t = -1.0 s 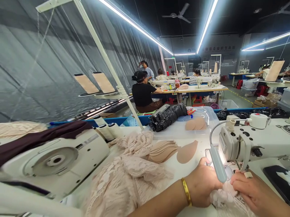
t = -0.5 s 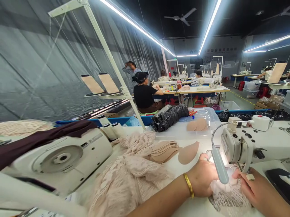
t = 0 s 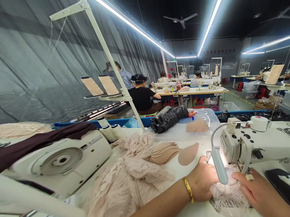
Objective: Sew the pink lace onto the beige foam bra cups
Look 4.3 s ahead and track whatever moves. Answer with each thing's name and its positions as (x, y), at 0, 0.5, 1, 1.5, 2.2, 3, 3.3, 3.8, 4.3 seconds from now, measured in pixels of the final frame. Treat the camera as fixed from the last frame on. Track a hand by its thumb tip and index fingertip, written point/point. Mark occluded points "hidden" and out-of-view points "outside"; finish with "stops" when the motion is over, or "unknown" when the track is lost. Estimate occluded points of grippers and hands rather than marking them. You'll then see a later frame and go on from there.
pink lace garment with foam cups: (227, 193) (224, 185) (228, 190) stops
left hand: (215, 188)/(216, 188) (224, 196)/(219, 184) (219, 214)/(215, 194) (215, 191)/(220, 189) (213, 185)/(219, 185) (214, 186)/(217, 186) (215, 186)/(217, 185) (217, 193)/(216, 189) (227, 202)/(219, 200)
right hand: (244, 182)/(232, 176) (232, 191)/(227, 188) (245, 188)/(239, 192) (235, 186)/(227, 178) (236, 184)/(229, 175) (238, 178)/(232, 169) (239, 181)/(235, 180) (239, 185)/(233, 184) (233, 196)/(236, 205)

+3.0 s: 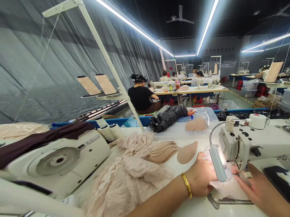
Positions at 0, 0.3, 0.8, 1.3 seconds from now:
left hand: (213, 184)/(216, 184) (214, 184)/(215, 183) (216, 190)/(215, 187) (225, 199)/(218, 198)
right hand: (236, 176)/(231, 167) (238, 178)/(233, 177) (237, 183)/(231, 182) (232, 193)/(235, 202)

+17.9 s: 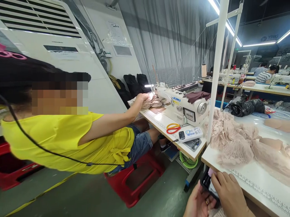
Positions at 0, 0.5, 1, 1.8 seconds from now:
pink lace garment with foam cups: (249, 146) (249, 146) (253, 137) (244, 143)
left hand: (202, 179)/(209, 181) (205, 164)/(212, 166) (238, 155)/(230, 144) (253, 116)/(245, 112)
right hand: (216, 180)/(211, 176) (238, 174)/(231, 165) (274, 125)/(262, 128) (269, 157)/(267, 159)

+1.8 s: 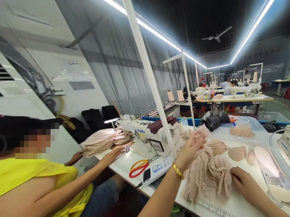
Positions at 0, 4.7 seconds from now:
pink lace garment with foam cups: (208, 169) (208, 161)
left hand: (203, 140)/(201, 135) (193, 127)/(196, 128)
right hand: (232, 176)/(232, 179) (250, 176)/(247, 179)

